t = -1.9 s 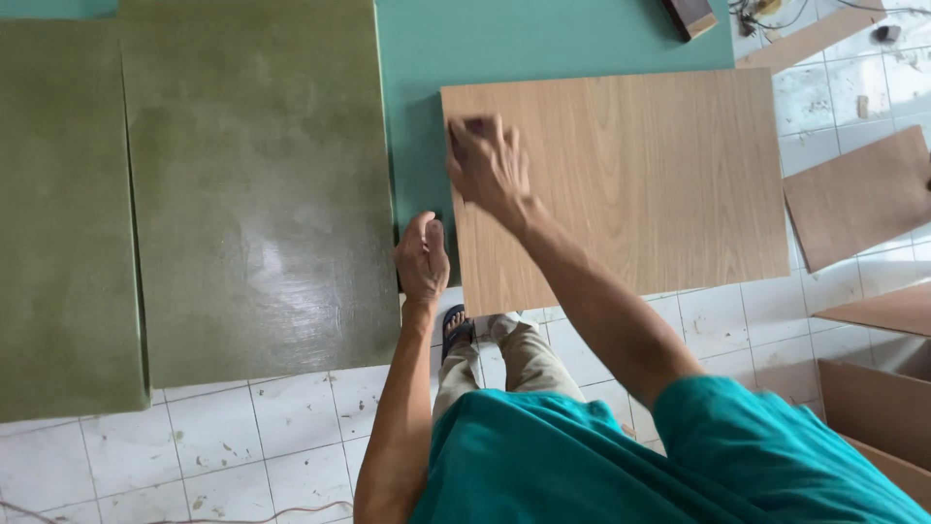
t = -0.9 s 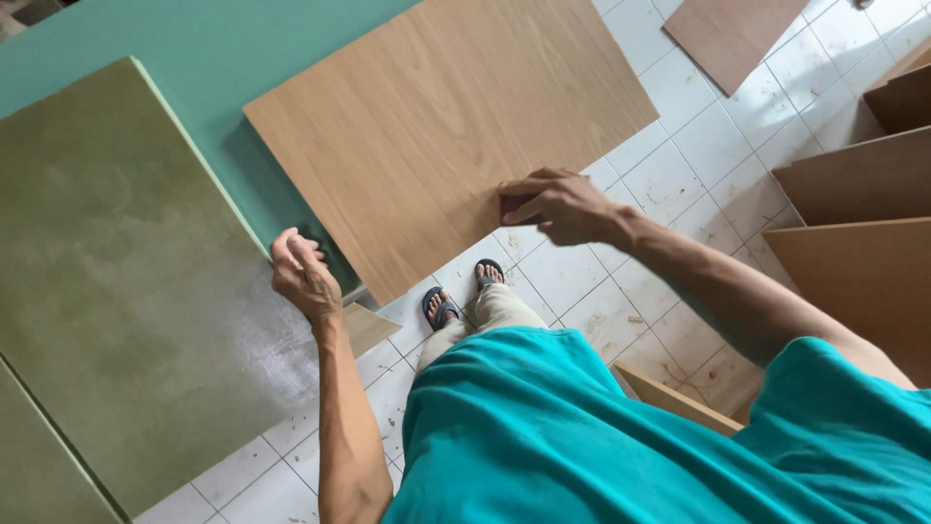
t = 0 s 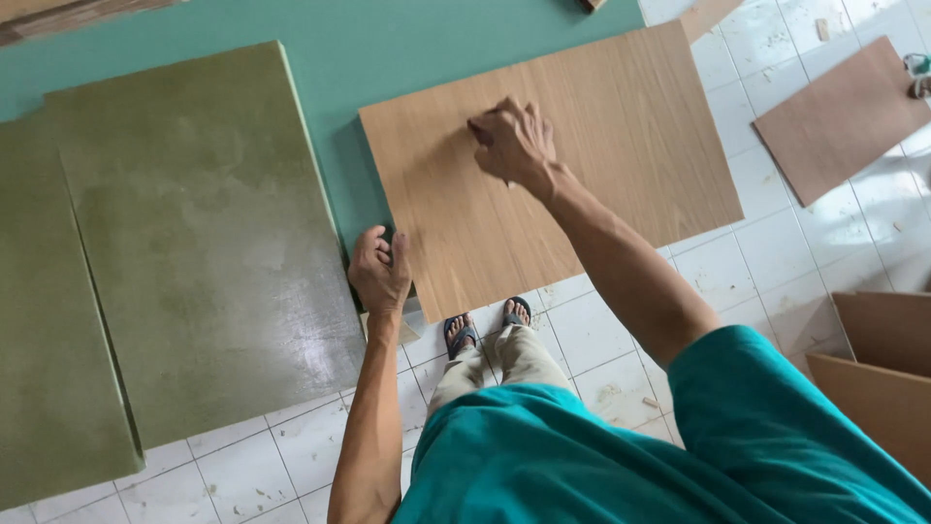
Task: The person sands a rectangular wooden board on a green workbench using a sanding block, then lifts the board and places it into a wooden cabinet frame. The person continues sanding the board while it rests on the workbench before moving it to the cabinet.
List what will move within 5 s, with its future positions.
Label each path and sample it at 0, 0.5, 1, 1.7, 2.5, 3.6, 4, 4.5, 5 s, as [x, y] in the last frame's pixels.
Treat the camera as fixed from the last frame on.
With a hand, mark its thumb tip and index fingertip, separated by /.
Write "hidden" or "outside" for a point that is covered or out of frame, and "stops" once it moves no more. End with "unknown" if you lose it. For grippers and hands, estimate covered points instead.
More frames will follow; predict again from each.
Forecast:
dark maroon sanding block: [486, 134] [508, 293] [437, 156] [408, 173] [439, 300] [769, 211] [690, 32] [706, 175] [658, 204]
light wood-grain laminated board: [550, 169] [546, 171] [538, 171] [531, 171] [531, 168] [584, 153] [603, 139] [589, 141] [581, 148]
left hand: [401, 232]/[384, 231] [403, 229]/[387, 232] [393, 233]/[379, 231] [390, 233]/[378, 231] [362, 241]/[356, 218] [411, 240]/[392, 254] [434, 230]/[411, 257] [441, 226]/[409, 252] [438, 236]/[407, 253]
right hand: [481, 151]/[473, 123] [497, 320]/[491, 285] [423, 174]/[422, 144] [387, 189]/[383, 157] [435, 335]/[418, 307] [750, 229]/[748, 192] [684, 19]/[681, 36] [691, 194]/[690, 157] [645, 226]/[641, 186]

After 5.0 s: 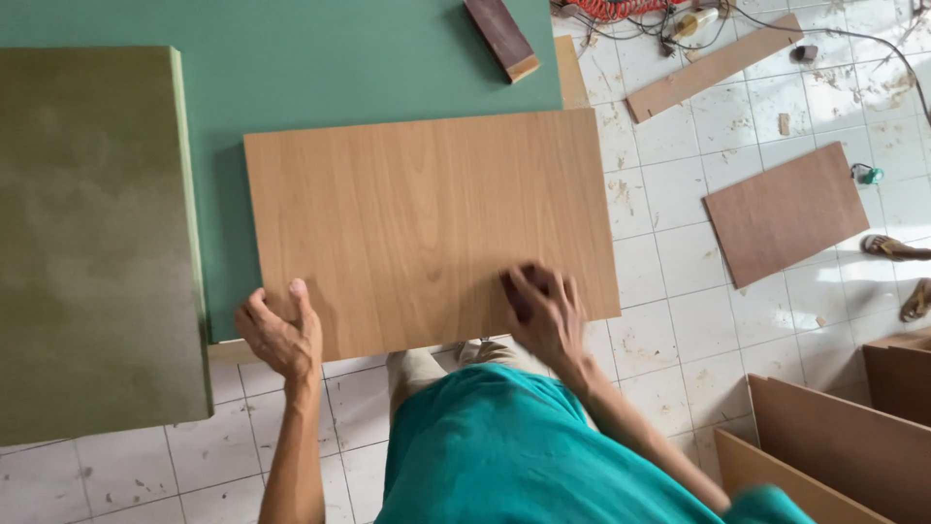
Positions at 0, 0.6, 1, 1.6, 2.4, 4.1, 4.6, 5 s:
dark maroon sanding block: [524, 291] [456, 226] [406, 164] [371, 248] [321, 132] [535, 245] stops
light wood-grain laminated board: [432, 233] [441, 232] [449, 229] [459, 214] [460, 198] [441, 172] stops
left hand: [299, 283]/[265, 294] [276, 297]/[267, 300] [292, 291]/[270, 295] [288, 273]/[267, 273] [258, 252]/[257, 245] unknown
right hand: [511, 309]/[509, 271] [435, 238]/[434, 199] [378, 173]/[389, 145] [346, 256]/[342, 221] [302, 143]/[304, 106] [603, 254]/[638, 232] [603, 275]/[589, 280] [694, 334]/[688, 318]

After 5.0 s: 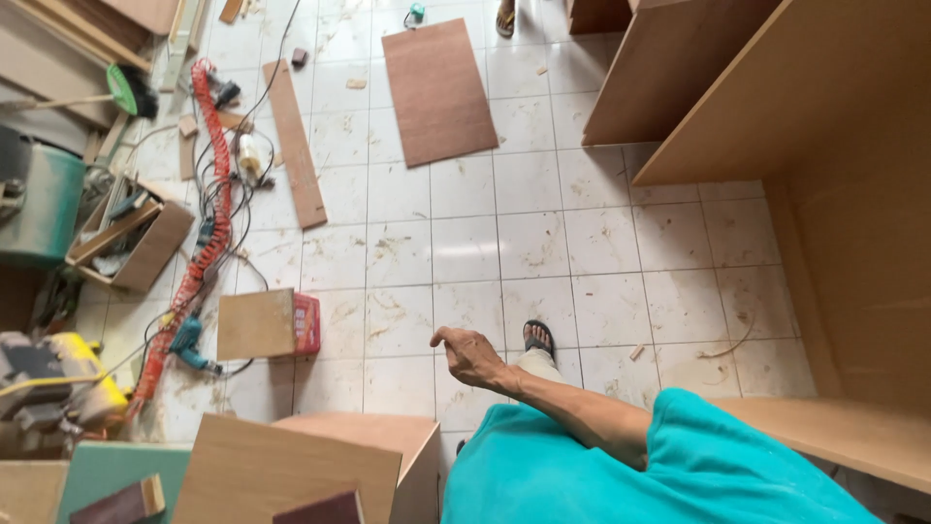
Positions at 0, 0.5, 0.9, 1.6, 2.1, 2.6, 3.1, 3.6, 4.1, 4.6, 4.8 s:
right hand: [449, 341]/[434, 341] [623, 261]/[620, 259] [621, 274]/[621, 285] [638, 124]/[633, 133] [687, 47]/[679, 55] outside/[702, 6] outside outside outside outside outside

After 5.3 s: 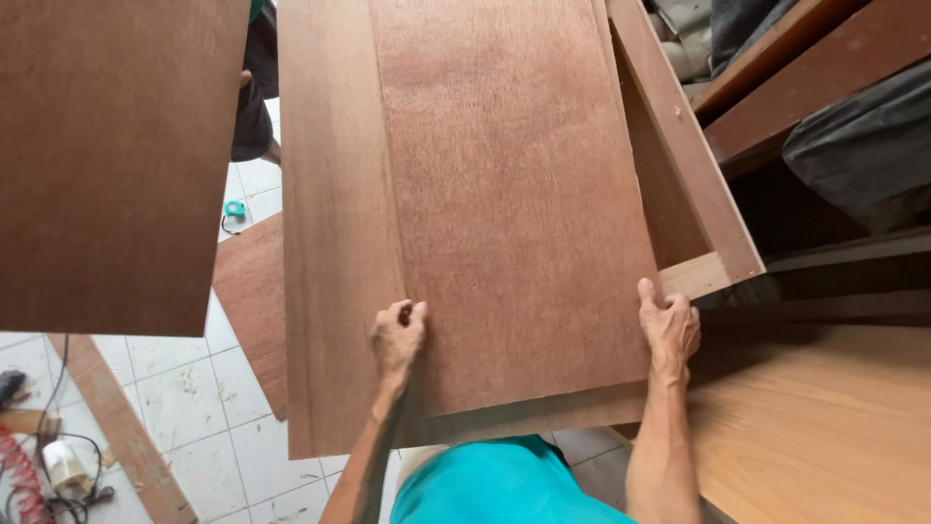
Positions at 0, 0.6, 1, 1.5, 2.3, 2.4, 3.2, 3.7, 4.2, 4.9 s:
reddish plywood panel: [516, 196] [506, 202] [481, 245] [372, 360] outside outside outside outside outside outside
large pale plywood panel: [342, 233] [339, 253] [365, 432] [365, 432] [365, 432] [365, 432] [420, 381] [308, 454] outside outside
left hand: [425, 307]/[415, 306] [313, 328]/[322, 356] [365, 373]/[358, 383] [269, 478]/[305, 472] outside outside outside outside outside outside
right hand: [643, 284]/[662, 306] [641, 303]/[647, 331] [626, 332]/[613, 367] [570, 395]/[564, 401] outside outside [524, 433]/[538, 415] unknown

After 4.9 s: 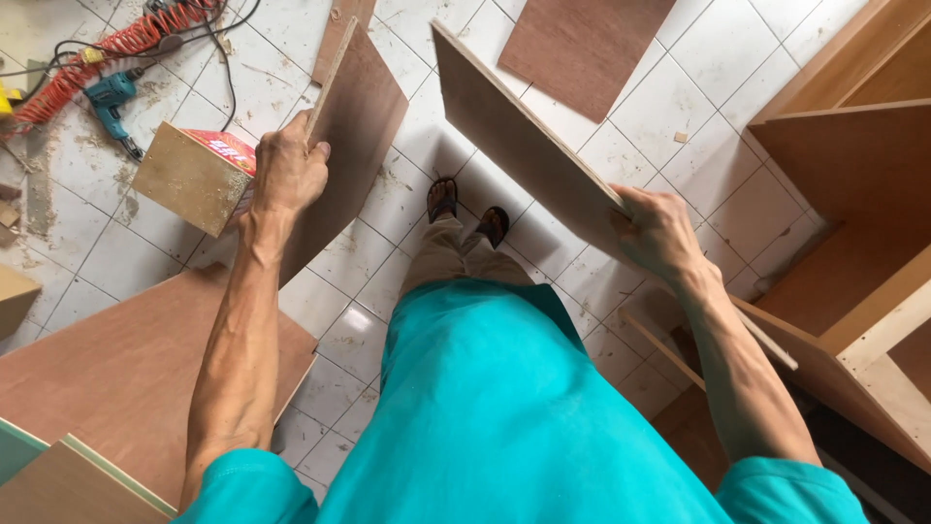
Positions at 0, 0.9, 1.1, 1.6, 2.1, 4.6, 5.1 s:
reddish plywood panel: [342, 146] [334, 119] [334, 122] [342, 120] [349, 117] [308, 162] [324, 145]
large pale plywood panel: [553, 167] [518, 103] [518, 104] [510, 104] [512, 109] [489, 133] [468, 126]
left hand: [325, 149]/[323, 120] [322, 101]/[319, 69] [334, 49]/outside outside outside outside outside
right hand: [614, 217]/[602, 198] [573, 124]/[555, 93] [571, 121]/[556, 98] [577, 122]/[568, 134] [568, 123]/[574, 136] [196, 314]/[254, 226] [352, 231]/[371, 208]

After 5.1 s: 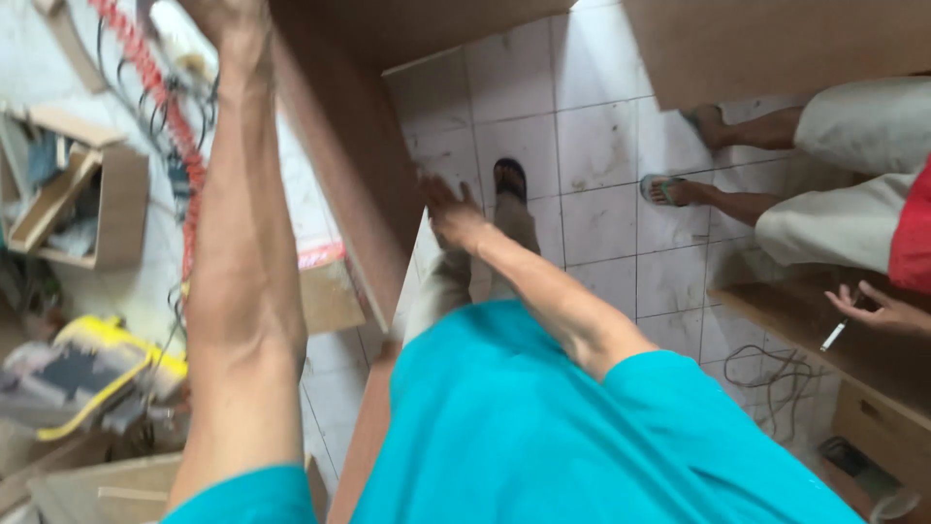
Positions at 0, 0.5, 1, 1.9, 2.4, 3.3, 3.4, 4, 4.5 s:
reddish plywood panel: [349, 167] [332, 169] [326, 170] [331, 138] [334, 149] [337, 150] [335, 149] [333, 148] [339, 141]
large pale plywood panel: [429, 26] [405, 6] outside outside outside outside outside outside outside
brown plywood panel with dark marks: [771, 44] [771, 44] [771, 44] [778, 8] outside outside outside outside outside
left hand: [158, 10]/[188, 1] outside outside outside outside outside outside stops
right hand: [435, 208]/[430, 177] [510, 214]/[513, 186] [555, 236]/[565, 221] [830, 71]/[850, 86] [832, 71]/[846, 92] [831, 75]/[848, 94] [831, 76]/[847, 97] [831, 78]/[849, 95] outside

